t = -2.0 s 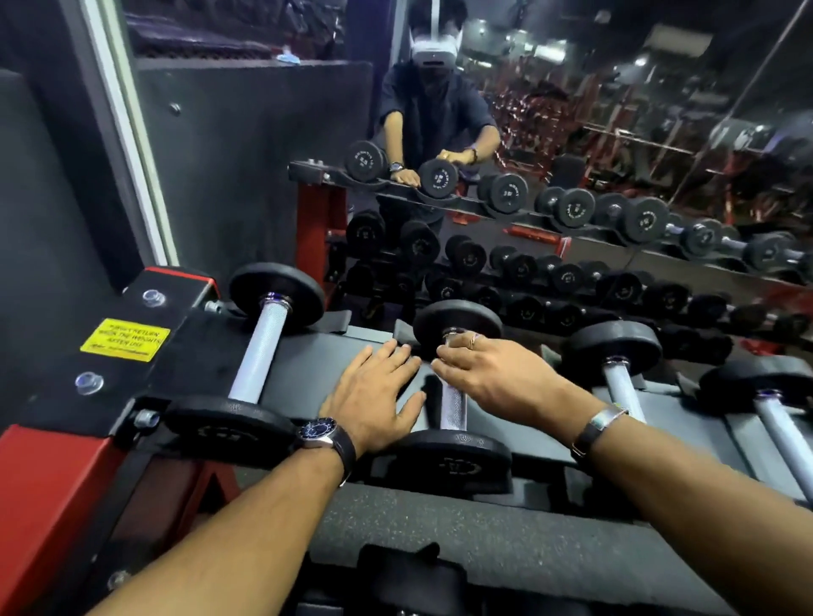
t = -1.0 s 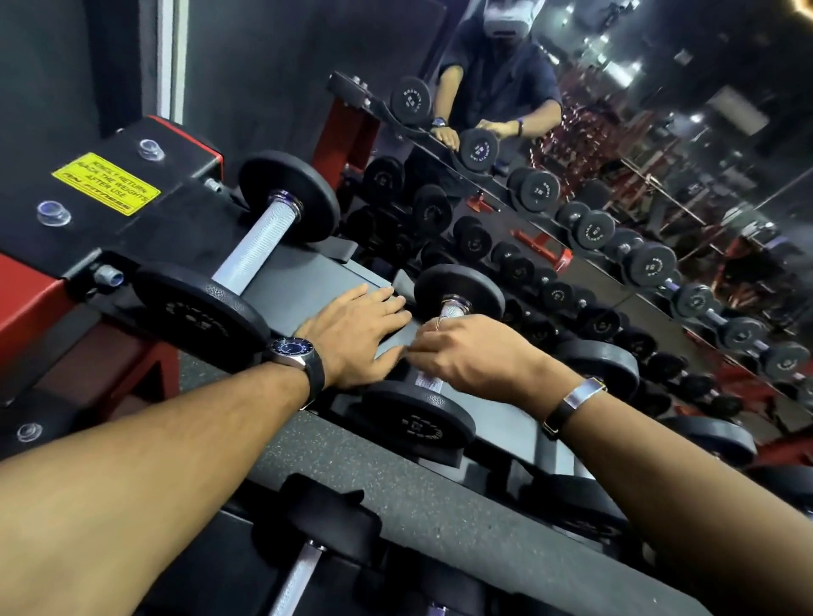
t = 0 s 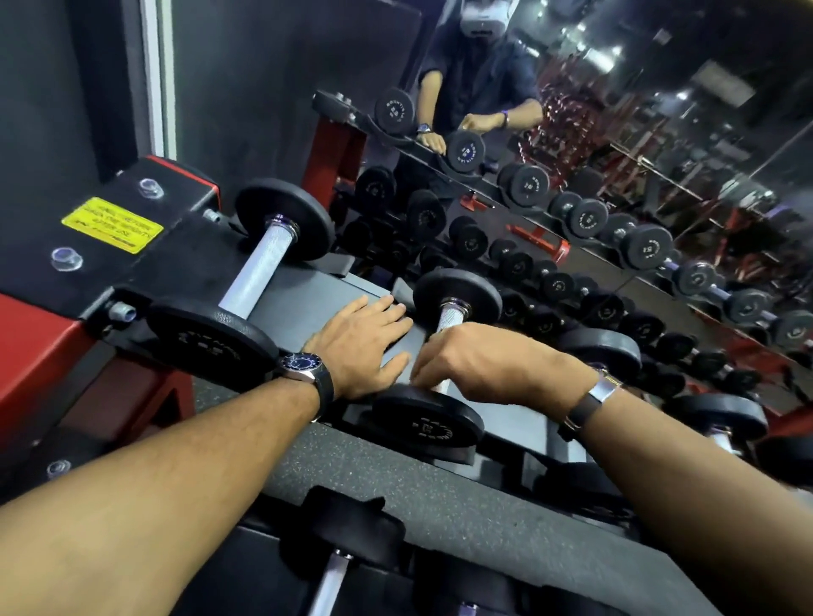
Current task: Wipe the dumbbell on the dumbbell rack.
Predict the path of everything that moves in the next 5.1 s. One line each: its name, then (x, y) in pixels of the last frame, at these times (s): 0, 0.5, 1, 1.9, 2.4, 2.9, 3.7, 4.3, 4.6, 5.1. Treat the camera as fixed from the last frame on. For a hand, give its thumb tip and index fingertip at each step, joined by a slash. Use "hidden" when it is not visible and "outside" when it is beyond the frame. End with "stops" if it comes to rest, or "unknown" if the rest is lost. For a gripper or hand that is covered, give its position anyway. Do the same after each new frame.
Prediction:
small white wipe: hidden (503, 371) (609, 393) (599, 387) (591, 393) (588, 397) (586, 407) (594, 412) (596, 431) (599, 401)
left hand: (406, 354)/(405, 319) (408, 333)/(411, 330) (541, 364)/(540, 333) (557, 415)/(550, 373) (557, 414)/(552, 372) (560, 418)/(543, 379) stops
right hand: (450, 363)/(419, 386) (501, 389)/(489, 354) (617, 400)/(618, 412) (619, 409)/(601, 397) (618, 411)/(594, 394) (610, 412)/(590, 396) (608, 418)/(588, 405) (614, 428)/(595, 417) (625, 442)/(597, 437) (613, 412)/(595, 412)

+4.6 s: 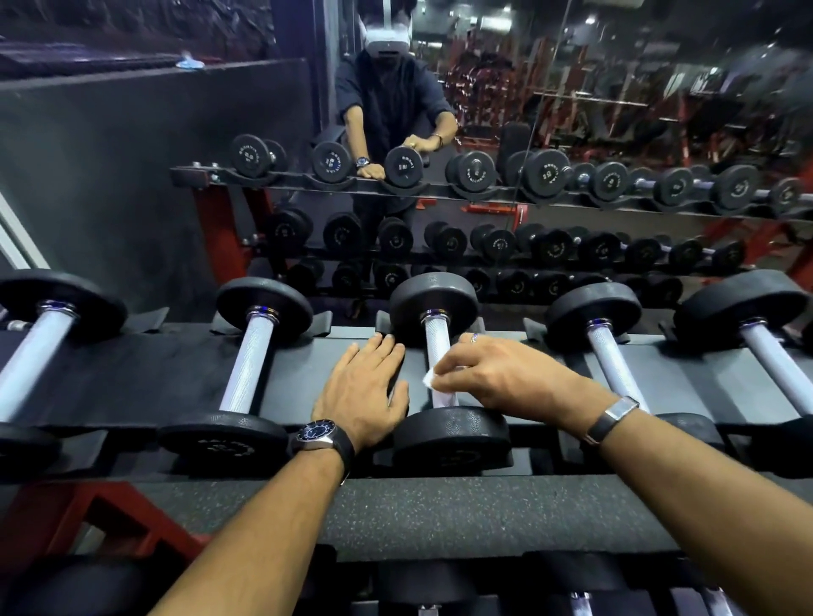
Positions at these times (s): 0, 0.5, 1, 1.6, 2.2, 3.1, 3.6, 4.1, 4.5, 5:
small white wipe: (431, 380) (431, 347) (466, 361) (450, 341) (455, 352) (455, 334) (464, 393) (457, 334) (458, 345) (458, 350)
right hand: (462, 378)/(435, 385) (447, 352)/(432, 359) (476, 368)/(459, 352) (459, 346)/(444, 333) (461, 355)/(448, 350) (450, 334)/(449, 339) (453, 403)/(467, 403) (449, 360)/(438, 340) (452, 361)/(437, 347) (452, 364)/(436, 354)

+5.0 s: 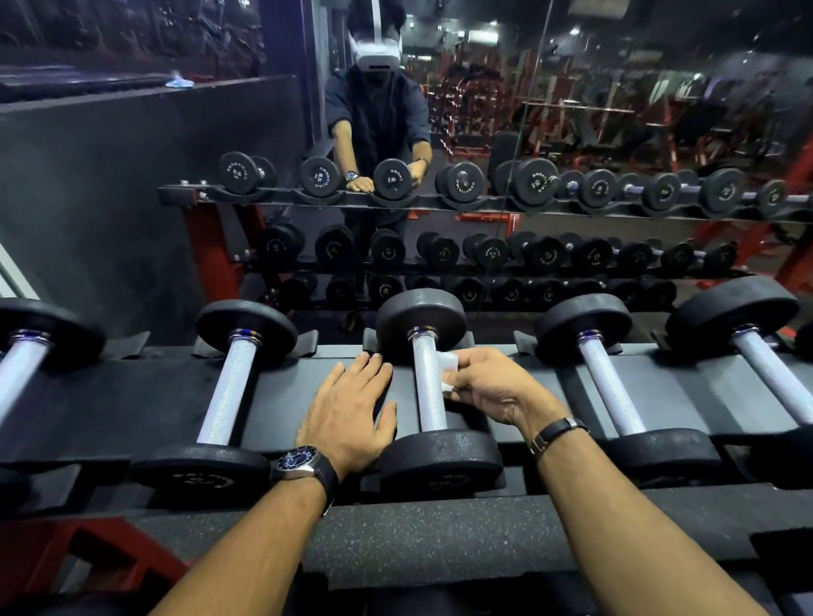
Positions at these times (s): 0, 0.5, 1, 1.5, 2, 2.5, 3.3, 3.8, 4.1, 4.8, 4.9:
small white wipe: (447, 367) (451, 391) (452, 405) (445, 391) (444, 388) (408, 333) hidden hidden hidden hidden hidden
right hand: (442, 382)/(425, 373) (450, 408)/(434, 406) (453, 428)/(433, 424) (438, 421)/(418, 415) (437, 423)/(418, 413) (428, 333)/(423, 339) (419, 378)/(424, 381) (410, 380)/(426, 386) (411, 383)/(418, 389) (416, 409)/(418, 418) (411, 375)/(420, 383)

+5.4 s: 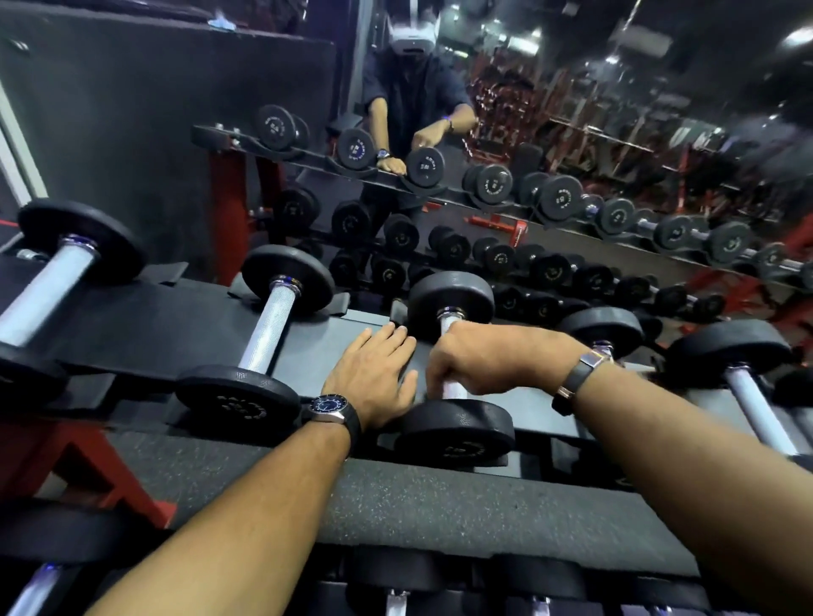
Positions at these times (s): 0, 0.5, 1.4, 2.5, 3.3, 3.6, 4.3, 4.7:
small white wipe: hidden (532, 354) (659, 362) (615, 359) (611, 375) (613, 373) (607, 396) (616, 396)
left hand: (413, 371)/(408, 343) (405, 352)/(413, 333) (573, 403)/(555, 388) (571, 395)/(549, 366) stops
right hand: (455, 371)/(430, 397) (533, 364)/(517, 337) (666, 367)/(661, 366) (647, 368)/(611, 356) (639, 378)/(606, 371) (643, 377)/(610, 371) (631, 399)/(605, 397) (637, 400)/(618, 398)

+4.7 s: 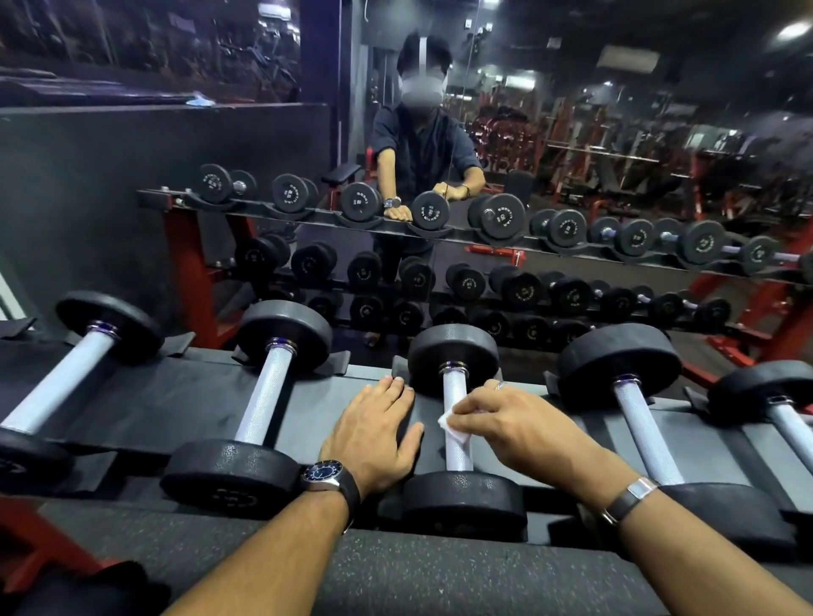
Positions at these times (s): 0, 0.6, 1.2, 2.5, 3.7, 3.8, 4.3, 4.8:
small white wipe: (451, 424) (452, 383) (462, 466) (472, 400) (481, 445) (478, 425) (481, 455) (479, 396)
right hand: (479, 428)/(449, 427) (465, 392)/(448, 393) (481, 463)/(452, 465) (474, 408)/(463, 393) (471, 444)/(479, 451) (468, 425)/(473, 433) (474, 477)/(483, 463) (471, 417)/(462, 393)

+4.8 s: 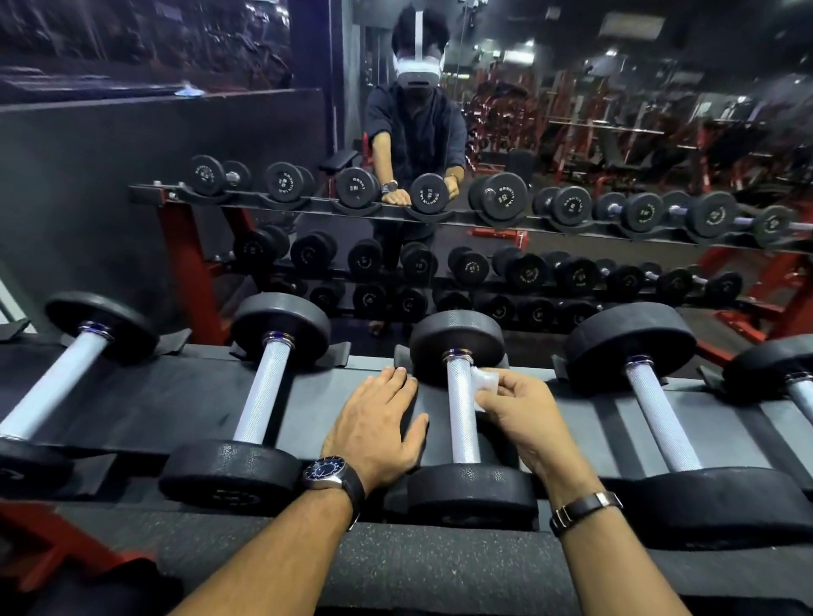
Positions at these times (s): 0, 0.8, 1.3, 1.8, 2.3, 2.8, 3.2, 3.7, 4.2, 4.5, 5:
small white wipe: (484, 384) (478, 388) (476, 415) (483, 414) (476, 386) (494, 409) hidden hidden hidden hidden hidden
right hand: (477, 405)/(466, 381) (465, 411)/(450, 394) (463, 440)/(449, 435) (475, 438)/(455, 426) (466, 408)/(449, 397) (515, 409)/(488, 417) (450, 389)/(447, 388) (440, 396)/(446, 401) (442, 433)/(451, 436) (439, 404)/(449, 405) (451, 445)/(445, 462)

